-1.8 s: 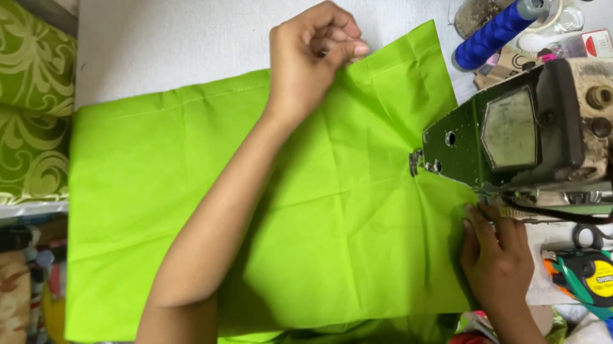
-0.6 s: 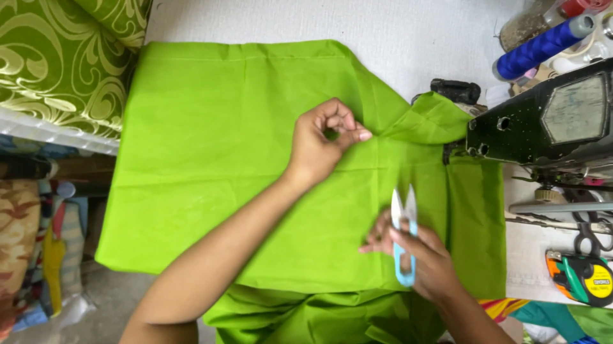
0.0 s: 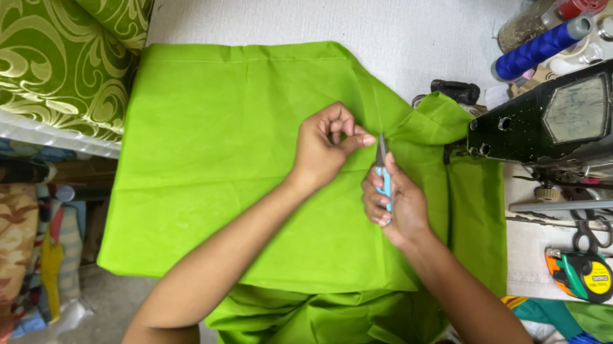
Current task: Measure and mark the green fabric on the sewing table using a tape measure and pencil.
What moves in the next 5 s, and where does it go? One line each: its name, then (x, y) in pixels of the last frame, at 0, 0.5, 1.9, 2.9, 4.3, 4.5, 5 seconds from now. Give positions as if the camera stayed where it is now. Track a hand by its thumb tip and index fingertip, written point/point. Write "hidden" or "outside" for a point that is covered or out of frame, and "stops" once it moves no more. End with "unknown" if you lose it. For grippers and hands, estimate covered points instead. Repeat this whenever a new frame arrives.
green fabric: (278, 172) (313, 183) (322, 190) (351, 212) (327, 213) (316, 207) (362, 231)
light blue thread snips: (382, 177) (513, 291) (608, 244) stops
green, black and yellow tape measure: (580, 275) (580, 275) (580, 275) (580, 275) (573, 277) (571, 278) outside
left hand: (373, 140)/(353, 135) (426, 109)/(429, 72) (259, 146)/(253, 153) (485, 340)/outside (447, 312)/(432, 331) (421, 312)/(421, 321) outside
right hand: (394, 152)/(378, 184) (508, 306)/(497, 276) outside/(437, 338) outside (571, 288)/(594, 273) (550, 294)/(591, 257) outside

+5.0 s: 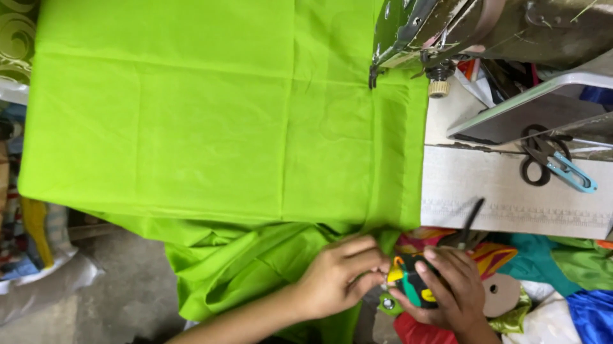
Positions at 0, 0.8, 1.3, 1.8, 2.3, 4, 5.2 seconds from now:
green fabric: (230, 134) (228, 144) (222, 159) (223, 162) (224, 159) (226, 97) (212, 65)
green, black and yellow tape measure: (416, 281) (521, 303) (544, 242) (564, 246) (565, 249) (513, 201) (513, 201)
left hand: (389, 276)/(385, 272) (352, 247)/(353, 235) (362, 234)/(373, 242) (380, 249)/(378, 234) (382, 250)/(383, 233) (371, 45)/(378, 42) outside
right hand: (391, 289)/(420, 267) (507, 266)/(499, 289) (494, 217)/(522, 245) (495, 215)/(522, 242) (488, 216)/(516, 242) (366, 230)/(360, 220) (338, 186)/(353, 163)

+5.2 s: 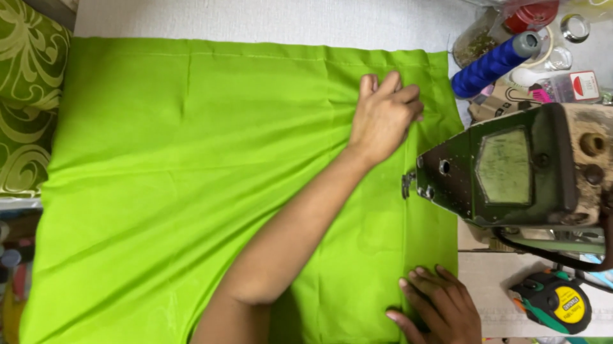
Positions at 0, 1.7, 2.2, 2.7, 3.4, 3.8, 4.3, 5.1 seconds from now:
green fabric: (249, 191) (258, 191) (261, 192) (265, 260) (277, 294) (258, 262) (264, 312) (257, 292)
green, black and yellow tape measure: (553, 302) (553, 302) (553, 302) (553, 302) (553, 302) (540, 302) outside outside
left hand: (423, 114)/(415, 112) (164, 173)/(123, 130) (277, 67)/(259, 19) (305, 325)/(311, 315) outside outside outside outside/(379, 341)

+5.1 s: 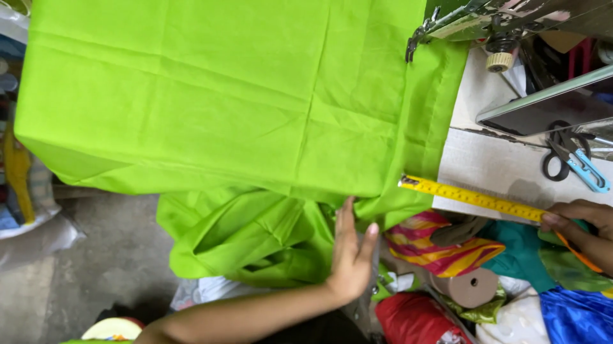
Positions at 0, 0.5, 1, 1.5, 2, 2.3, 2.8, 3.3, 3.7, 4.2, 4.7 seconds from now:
green fabric: (239, 119) (242, 115) (245, 110) (243, 111) (243, 111) (243, 111) (241, 113) (269, 61) (265, 26) (269, 0) outside
green, black and yellow tape measure: (584, 239) (555, 225) (549, 225) (548, 227) (544, 225) (546, 224) (532, 234) (386, 236) (380, 231) (378, 223) (384, 204)
left hand: (373, 229)/(350, 200) (385, 237)/(387, 230) (381, 231)/(391, 220) (381, 231)/(387, 224) (379, 236)/(377, 219) (379, 236)/(388, 223) (375, 231)/(389, 228) (332, 259)/(345, 236) outside outside outside
right hand: (545, 214)/(542, 226) (524, 210)/(522, 213) (520, 208)/(516, 211) (519, 207)/(513, 215) (516, 208)/(511, 213) (519, 208)/(516, 210) (507, 223)/(504, 225) (390, 233)/(386, 228) (389, 229)/(385, 224) (390, 220)/(391, 214) (395, 194)/(394, 191)

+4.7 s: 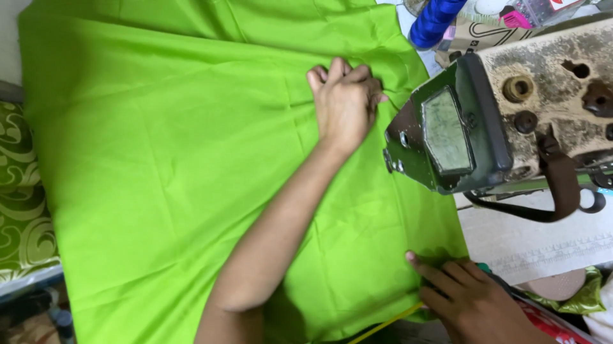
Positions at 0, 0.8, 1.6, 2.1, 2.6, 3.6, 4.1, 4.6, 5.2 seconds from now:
green fabric: (239, 177) (232, 144) (238, 187) (248, 198) (268, 270) (266, 281) (267, 295) (261, 290) (255, 293)
green, black and yellow tape measure: (429, 303) (416, 247) (483, 294) (440, 311) (460, 332) outside outside outside outside
left hand: (384, 86)/(375, 91) (383, 32)/(368, 30) (274, 93)/(257, 41) (115, 192)/(71, 155) (126, 229)/(67, 206) outside outside outside/(450, 328) outside/(455, 342)
right hand: (437, 309)/(435, 307) (436, 252)/(415, 245) (499, 295)/(492, 283) (427, 305)/(421, 308) outside outside outside (581, 263)/(590, 276) (570, 259)/(573, 271)

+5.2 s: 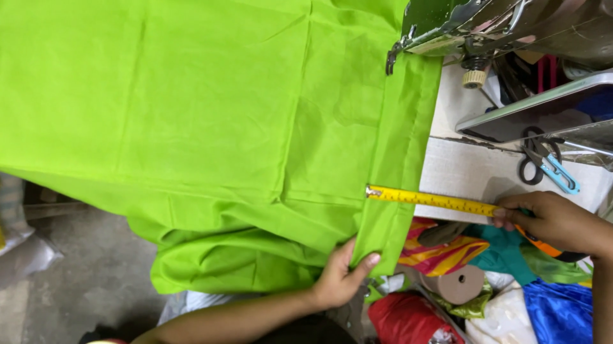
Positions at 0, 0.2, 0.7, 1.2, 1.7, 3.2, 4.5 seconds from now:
green fabric: (216, 134) (217, 137) (218, 116) (227, 93) (230, 81) (238, 1) (235, 122)
green, black and yellow tape measure: (536, 229) (533, 232) (420, 241) (404, 234) (389, 250) (401, 173) (504, 182)
left hand: (377, 257)/(382, 241) (374, 256)/(378, 238) (362, 259)/(364, 262) (215, 217)/(222, 230) (396, 47)/(399, 25) outside (268, 298)/(311, 288)
right hand: (498, 213)/(495, 227) (499, 216)/(497, 230) (384, 259)/(380, 257) (379, 244)/(373, 248) (391, 256)/(381, 254) (388, 171)/(398, 179) (422, 246)/(423, 254)

